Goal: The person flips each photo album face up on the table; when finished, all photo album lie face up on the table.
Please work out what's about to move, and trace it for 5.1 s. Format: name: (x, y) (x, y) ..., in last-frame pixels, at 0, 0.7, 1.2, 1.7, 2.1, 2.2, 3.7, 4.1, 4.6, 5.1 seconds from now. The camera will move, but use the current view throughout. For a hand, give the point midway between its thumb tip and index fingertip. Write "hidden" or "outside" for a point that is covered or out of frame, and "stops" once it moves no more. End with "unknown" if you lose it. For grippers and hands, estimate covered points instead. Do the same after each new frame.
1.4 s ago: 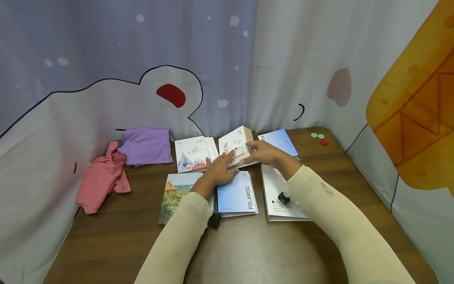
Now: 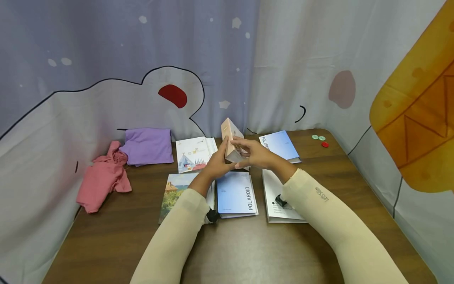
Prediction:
white photo album with red and yellow cartoon cover: (233, 140) (237, 147) stops
left hand: (231, 148) (229, 150) (229, 150) (244, 149) (256, 150) (259, 151) (274, 159) (278, 149) (281, 146) (272, 143)
right hand: (231, 153) (234, 161) (238, 160) (260, 148) (287, 144) (291, 144) (289, 142) (289, 139) (289, 140) (279, 146)

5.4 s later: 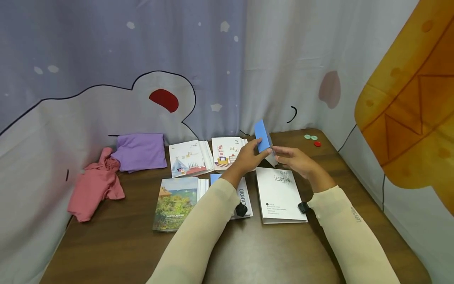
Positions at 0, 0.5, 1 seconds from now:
left hand: (263, 143) (257, 146) (256, 151)

